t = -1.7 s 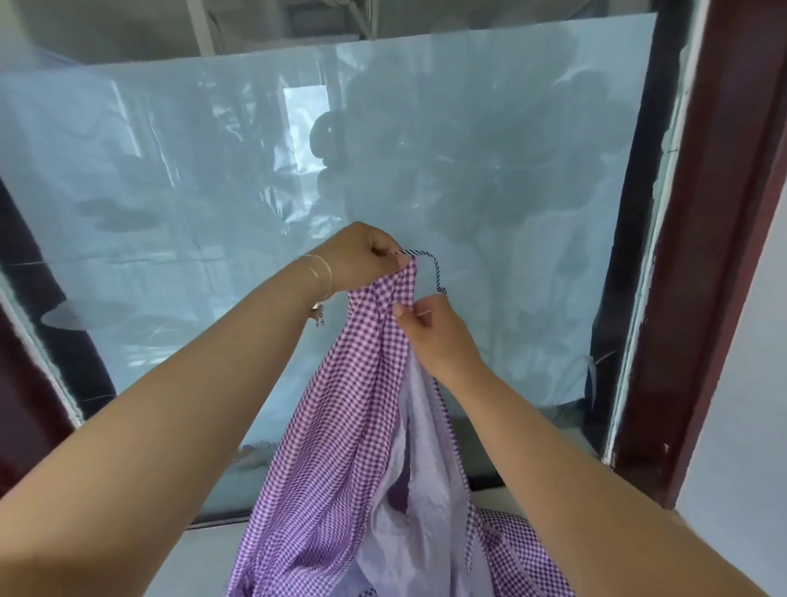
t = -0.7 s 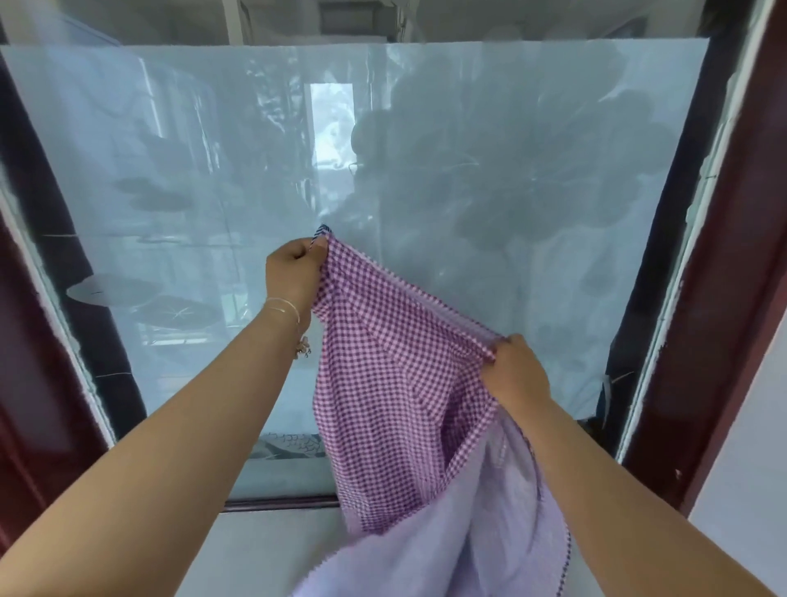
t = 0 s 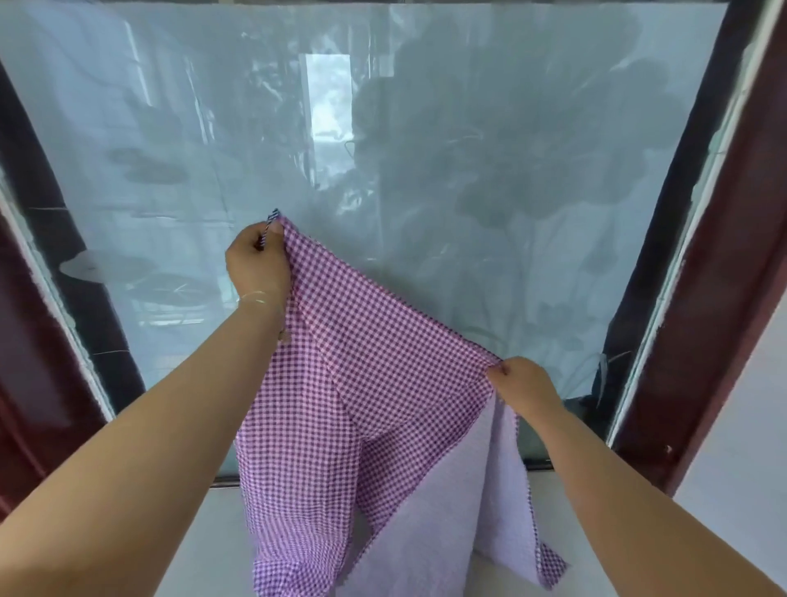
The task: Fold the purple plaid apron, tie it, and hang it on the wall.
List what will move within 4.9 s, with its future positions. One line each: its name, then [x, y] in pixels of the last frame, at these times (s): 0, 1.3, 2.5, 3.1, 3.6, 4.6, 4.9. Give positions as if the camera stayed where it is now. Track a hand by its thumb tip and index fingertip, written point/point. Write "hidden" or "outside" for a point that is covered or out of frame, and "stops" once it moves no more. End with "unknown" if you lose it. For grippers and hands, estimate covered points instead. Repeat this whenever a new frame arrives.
purple plaid apron: [375, 425] [391, 499] [373, 489] [363, 506] [372, 495] [380, 465] [382, 466]
left hand: [276, 221]/[287, 227] [429, 396]/[416, 399] [395, 349]/[396, 364] [390, 369]/[384, 382] [403, 350]/[397, 363] [397, 319]/[397, 332] [397, 327]/[394, 335]
right hand: [489, 370]/[506, 388] [408, 392]/[406, 398] [414, 360]/[410, 357] [451, 337]/[450, 358] [405, 353]/[421, 376] [421, 349]/[418, 356] [420, 357]/[417, 366]

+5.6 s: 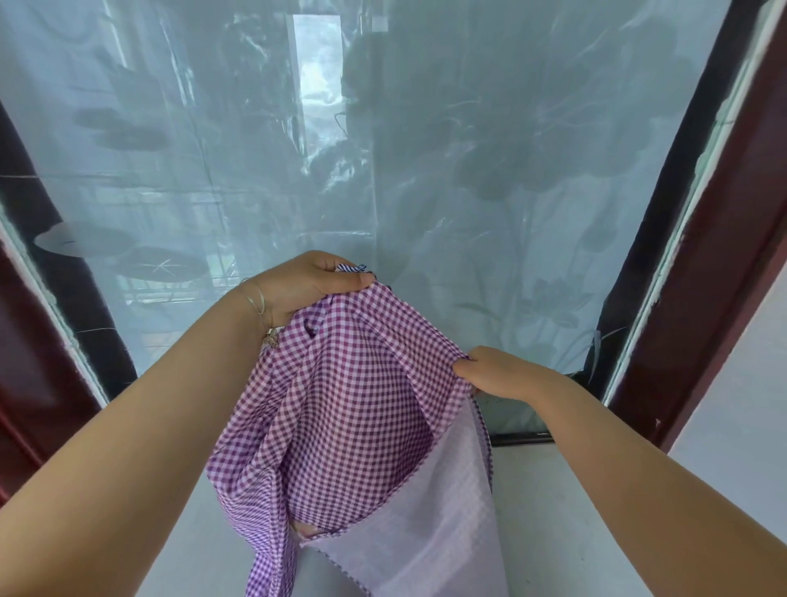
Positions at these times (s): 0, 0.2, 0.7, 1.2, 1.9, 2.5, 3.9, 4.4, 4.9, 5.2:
purple plaid apron: [363, 437] [367, 422] [385, 383] [390, 404] [366, 418] [333, 446] [370, 429] [394, 498] outside outside
left hand: [375, 283]/[379, 293] [346, 258]/[348, 267] [295, 253]/[295, 251] [292, 267]/[290, 269] [265, 245]/[272, 246] [364, 282]/[366, 286] [258, 305]/[254, 319] unknown
right hand: [449, 362]/[473, 372] [473, 343]/[485, 376] [502, 305]/[514, 330] [492, 336]/[499, 330] [471, 391]/[484, 400] [386, 352]/[385, 344] [491, 367]/[494, 346] [540, 401]/[535, 412] [507, 497]/[517, 501] [499, 490]/[502, 496]

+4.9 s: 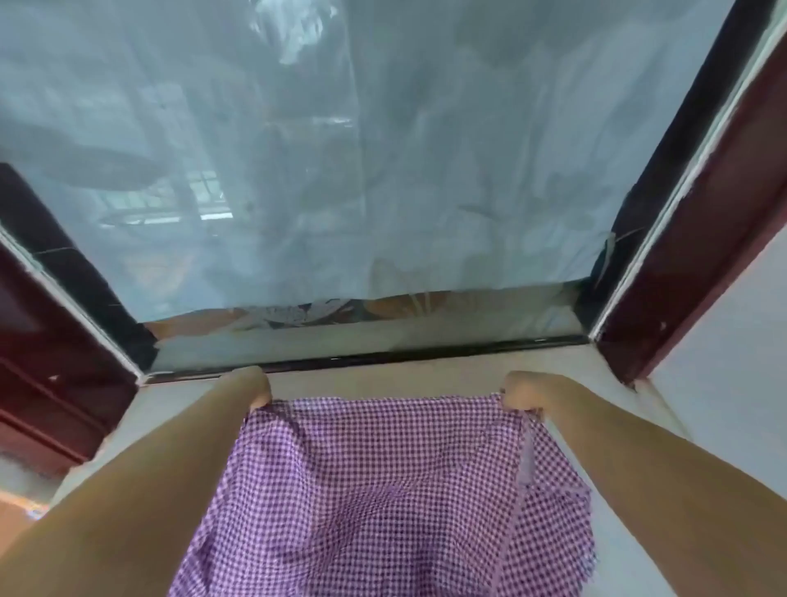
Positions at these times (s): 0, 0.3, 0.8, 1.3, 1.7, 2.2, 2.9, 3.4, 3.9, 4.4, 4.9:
purple plaid apron: [393, 499] [380, 494] [386, 480] [377, 474] [385, 477] [412, 460] [402, 447] [414, 468] [414, 468] [411, 458] [382, 460]
left hand: [270, 389]/[256, 388] [290, 376]/[285, 388] [302, 379]/[296, 392] [356, 377]/[342, 359] [433, 463]/[425, 421] [441, 433]/[432, 395] [466, 504]/[450, 474] [469, 502]/[454, 471] [327, 471]/[303, 452] [269, 441]/[225, 424] [178, 472]/[162, 475]
right hand: [502, 404]/[513, 407] [495, 397]/[498, 403] [500, 386]/[502, 386] [475, 397]/[485, 386] [521, 445]/[554, 458] [553, 408]/[555, 417] [572, 505]/[578, 497] [523, 493]/[521, 464] [462, 491]/[468, 457] [368, 458]/[374, 423] [352, 461]/[376, 431]

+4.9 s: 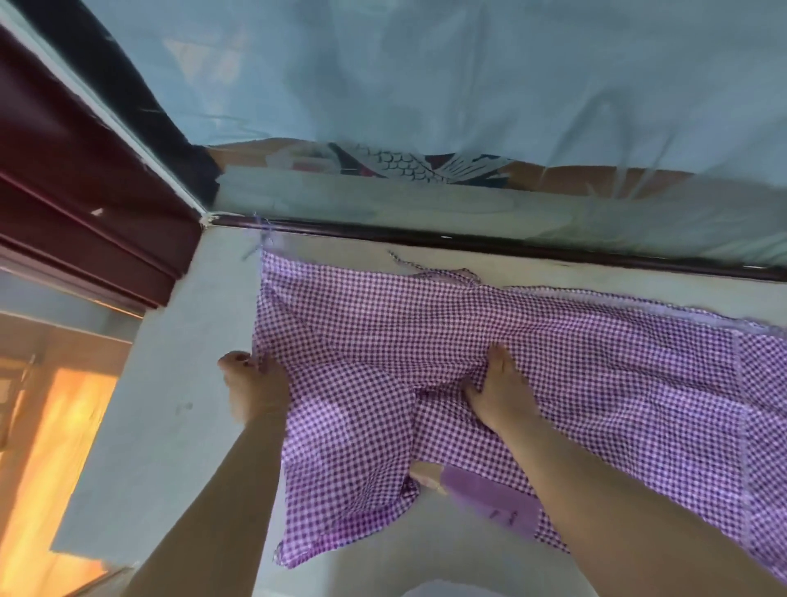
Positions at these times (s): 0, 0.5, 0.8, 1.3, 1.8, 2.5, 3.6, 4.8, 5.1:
purple plaid apron: [516, 400] [509, 389] [518, 399] [536, 419] [574, 416] [553, 394] [569, 415] [529, 440] [531, 438]
left hand: [264, 357]/[246, 356] [272, 345]/[262, 353] [288, 393]/[300, 411] [347, 417]/[366, 412] [425, 336]/[416, 303] [374, 318]/[354, 296] [380, 381]/[316, 367] [300, 441]/[272, 405] [375, 398]/[365, 344]
right hand: [464, 378]/[495, 344] [449, 353]/[458, 318] [443, 378]/[443, 368] [402, 436]/[370, 435] [448, 393]/[431, 400] [510, 339]/[530, 351] [451, 458]/[467, 424] [542, 410]/[534, 415] [509, 459]/[516, 468]

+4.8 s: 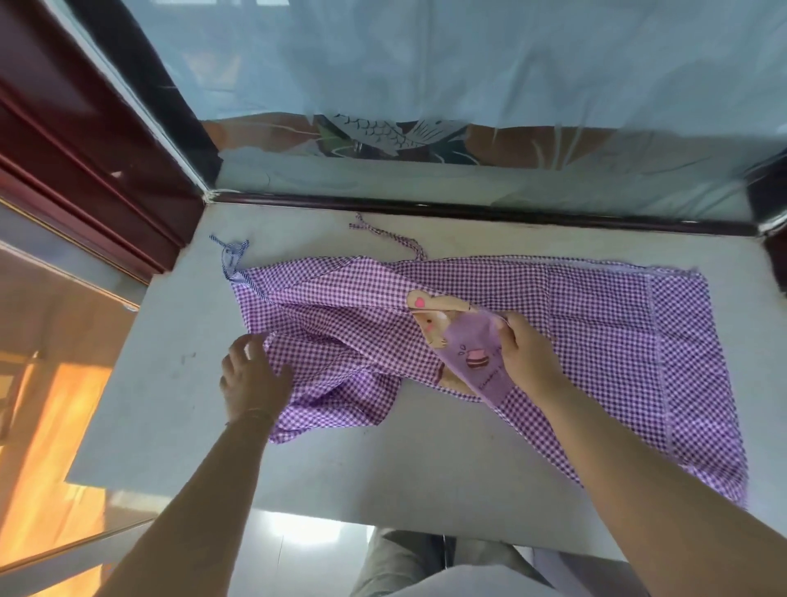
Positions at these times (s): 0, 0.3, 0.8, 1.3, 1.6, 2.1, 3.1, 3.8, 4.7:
purple plaid apron: [492, 357] [494, 356] [477, 364] [474, 349] [478, 352] [473, 352] [460, 342] [465, 343] [490, 329]
left hand: [293, 364]/[269, 334] [358, 326]/[348, 278] [350, 322]/[328, 326] [349, 296]/[341, 291] [390, 318]/[371, 327] [349, 316]/[349, 313] [356, 281]/[352, 278] [406, 275]/[394, 279] [536, 310]/[516, 271]
right hand: [498, 322]/[493, 331] [470, 362]/[478, 373] [541, 424]/[549, 421] [518, 343]/[532, 334] [507, 375]/[520, 358] [561, 352]/[567, 359] [553, 271]/[563, 278] [534, 277]/[555, 278] [594, 289]/[600, 267]

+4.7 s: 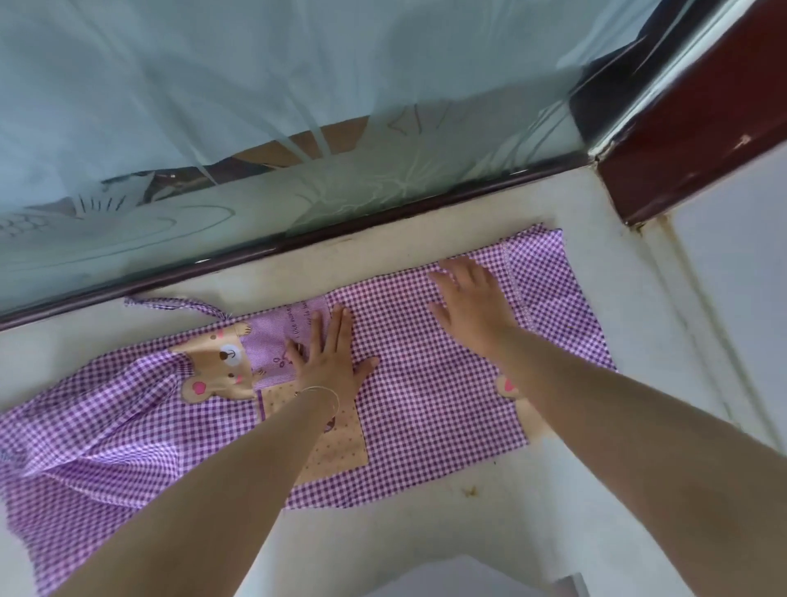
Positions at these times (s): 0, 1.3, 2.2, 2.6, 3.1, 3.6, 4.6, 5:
purple plaid apron: [332, 400] [300, 406] [261, 425] [251, 439] [209, 437] [218, 438] [246, 434] [277, 428]
left hand: [378, 352]/[344, 308] outside/[8, 410] outside [28, 475]/[15, 478] outside outside [130, 382]/[159, 396] unknown
right hand: [430, 310]/[431, 277] [292, 429]/[267, 380] [297, 428]/[268, 383] [260, 419]/[247, 384] [51, 470]/[69, 455] [55, 482]/[77, 471] [127, 440]/[181, 421] [250, 408]/[262, 391]

